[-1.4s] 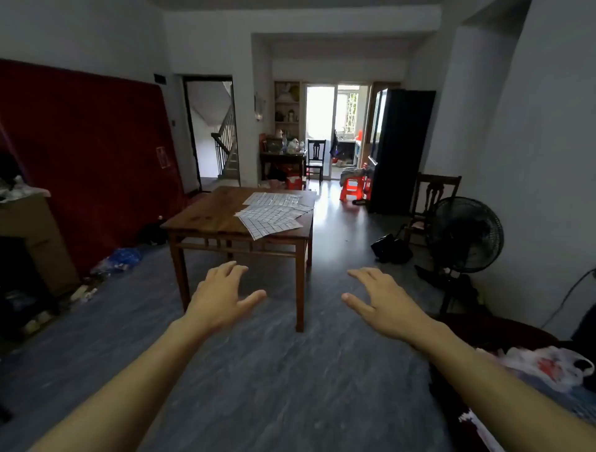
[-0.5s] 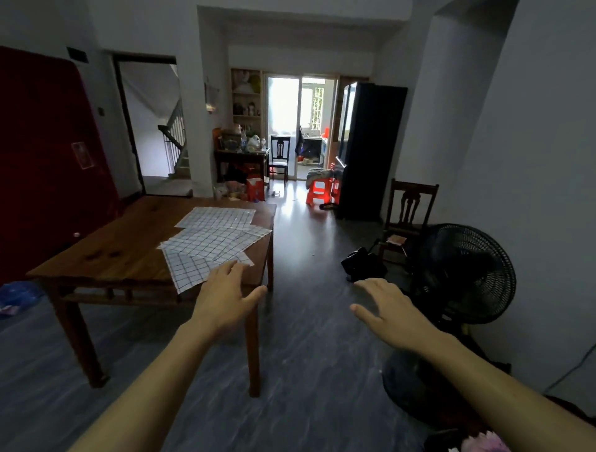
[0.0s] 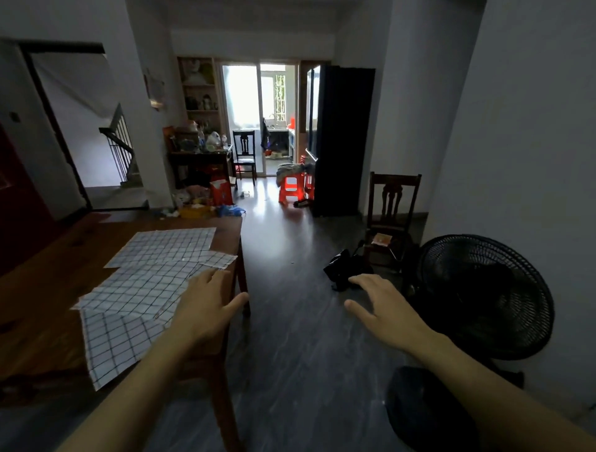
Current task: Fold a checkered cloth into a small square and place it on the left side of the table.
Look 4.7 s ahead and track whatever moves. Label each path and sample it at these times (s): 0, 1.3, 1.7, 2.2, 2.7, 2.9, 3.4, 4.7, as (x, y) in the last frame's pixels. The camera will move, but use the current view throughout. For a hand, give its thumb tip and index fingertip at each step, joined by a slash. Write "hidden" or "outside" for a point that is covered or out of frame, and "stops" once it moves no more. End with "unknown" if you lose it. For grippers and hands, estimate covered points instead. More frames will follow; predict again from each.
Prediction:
white checkered cloth: (165, 247) (165, 247) (165, 247) (165, 247) (165, 247) (165, 247) (174, 251) (196, 236)
left hand: (246, 292)/(230, 273) (233, 203)/(220, 198) (212, 206)/(197, 205) (209, 223)/(197, 224) (204, 240)/(191, 242) (204, 246)/(191, 248) (206, 257)/(202, 254) (219, 225)/(218, 229)
right hand: (345, 301)/(350, 276) (267, 190)/(268, 187) (239, 191)/(235, 188) (223, 203)/(216, 202) (211, 219)/(201, 216) (210, 227)/(200, 227) (214, 234)/(206, 234) (223, 212)/(223, 213)

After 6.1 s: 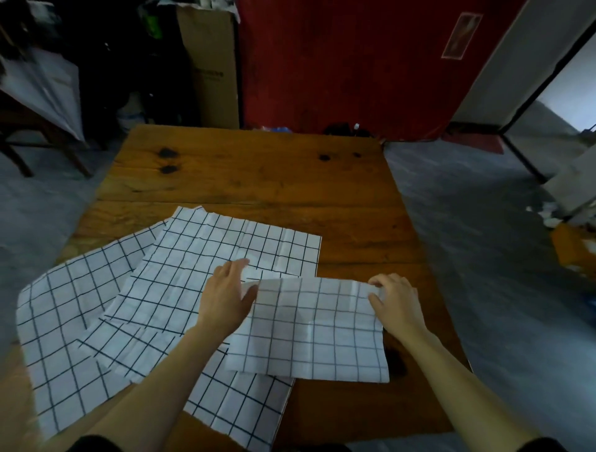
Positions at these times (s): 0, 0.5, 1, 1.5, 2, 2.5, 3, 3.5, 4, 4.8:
white checkered cloth: (310, 328) (309, 322) (307, 325) (308, 325) (310, 325) (308, 318) (334, 307) (384, 309) (388, 335) (320, 304)
left hand: (256, 285)/(247, 267) (296, 345)/(290, 306) (260, 365)/(254, 338) (241, 381)/(257, 349) (233, 384)/(257, 350) (269, 342)/(277, 323) (313, 322)/(318, 289) (334, 314)/(343, 317) (371, 329)/(371, 327) (280, 260)/(277, 262)
right hand: (369, 292)/(369, 281) (310, 351)/(312, 310) (343, 370)/(350, 335) (360, 360)/(354, 329) (328, 362)/(329, 332) (303, 344)/(311, 316) (349, 309)/(346, 306) (474, 323)/(471, 316) (520, 337)/(524, 326) (371, 271)/(371, 268)

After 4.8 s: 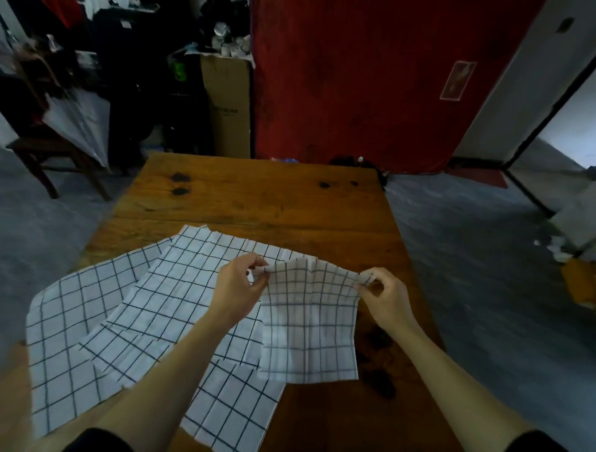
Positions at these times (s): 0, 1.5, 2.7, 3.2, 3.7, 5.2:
white checkered cloth: (309, 319) (314, 330) (312, 330) (316, 335) (316, 327) (312, 315)
left hand: (270, 271)/(267, 272) (302, 324)/(303, 293) (308, 316)/(308, 289) (307, 316)/(310, 292) (319, 291)/(316, 290) (284, 288)/(286, 285)
right hand: (356, 286)/(355, 282) (324, 322)/(325, 298) (314, 319)/(315, 290) (329, 318)/(332, 297) (329, 295)/(328, 291) (340, 294)/(337, 291)

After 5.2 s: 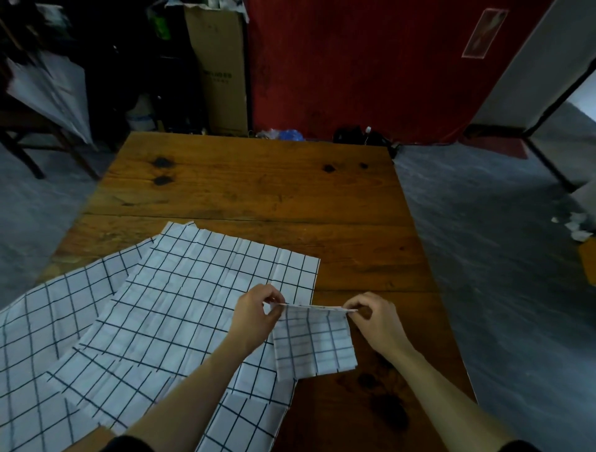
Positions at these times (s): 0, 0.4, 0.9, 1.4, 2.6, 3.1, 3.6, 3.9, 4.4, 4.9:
white checkered cloth: (314, 340) (310, 343) (307, 347) (307, 359) (312, 355) (312, 355) (312, 360) (310, 360) (314, 364) (321, 328)
left hand: (281, 306)/(283, 304) (294, 366)/(283, 351) (297, 332)/(289, 304) (266, 348)/(277, 326) (304, 371)/(298, 329) (298, 365)/(296, 329) (286, 363)/(289, 337) (284, 354)/(285, 325) (285, 354)/(289, 326) (296, 310)/(296, 310)
right hand: (347, 313)/(343, 309) (331, 362)/(334, 347) (311, 332)/(313, 304) (320, 343)/(317, 323) (312, 364)/(313, 328) (320, 354)/(320, 320) (334, 349)/(330, 326) (323, 340)/(316, 315) (326, 339)/(325, 339) (338, 317)/(342, 316)

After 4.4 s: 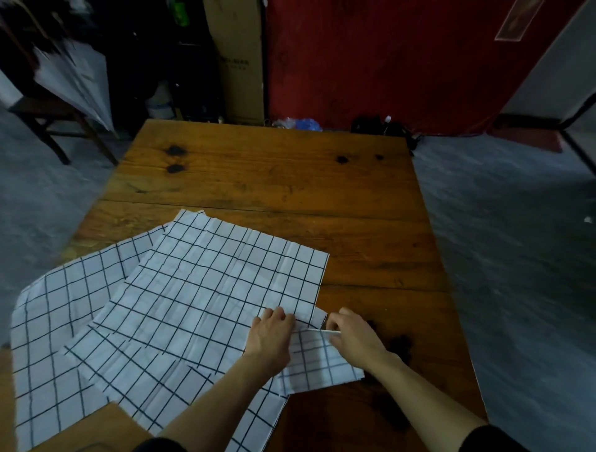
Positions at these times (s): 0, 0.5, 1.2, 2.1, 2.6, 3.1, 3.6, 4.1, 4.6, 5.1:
white checkered cloth: (316, 358) (325, 321) outside outside outside outside (534, 94) (464, 47) (404, 27) (369, 53)
left hand: (288, 346)/(293, 319) (299, 304)/(299, 303) outside outside outside outside (535, 79)/(539, 77) (460, 33)/(464, 32) (401, 21)/(406, 19) (368, 51)/(366, 50)
right hand: (330, 334)/(328, 334) (340, 313)/(344, 313) outside outside outside outside (568, 78)/(573, 75) (487, 30)/(491, 27) (408, 14)/(411, 11) (358, 44)/(360, 39)

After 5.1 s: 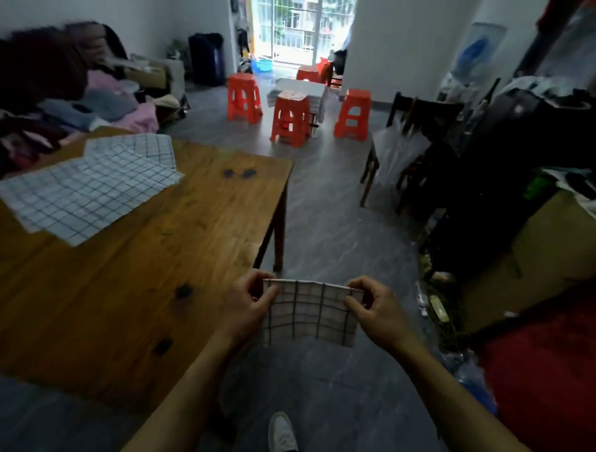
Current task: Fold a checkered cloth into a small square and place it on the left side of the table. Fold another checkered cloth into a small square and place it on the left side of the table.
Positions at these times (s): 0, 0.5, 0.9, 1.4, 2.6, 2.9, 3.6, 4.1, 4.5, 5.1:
white checkered cloth: (311, 312) (222, 302) (182, 318) (177, 323) stops
left hand: (278, 286)/(278, 279) (187, 308)/(179, 295) (138, 324)/(122, 317) (192, 263)/(176, 262) (326, 99)/(318, 100) (310, 91)/(305, 91) (254, 74)/(249, 75) (194, 77)/(189, 78) (163, 78)/(158, 80) (126, 113)/(123, 118)
right hand: (344, 299)/(344, 297) (241, 273)/(239, 271) (209, 281)/(209, 273) (256, 229)/(253, 226) (357, 95)/(356, 91) (334, 85)/(333, 81) (268, 65)/(263, 62) (206, 70)/(199, 68) (162, 71)/(154, 71) (119, 93)/(111, 94)

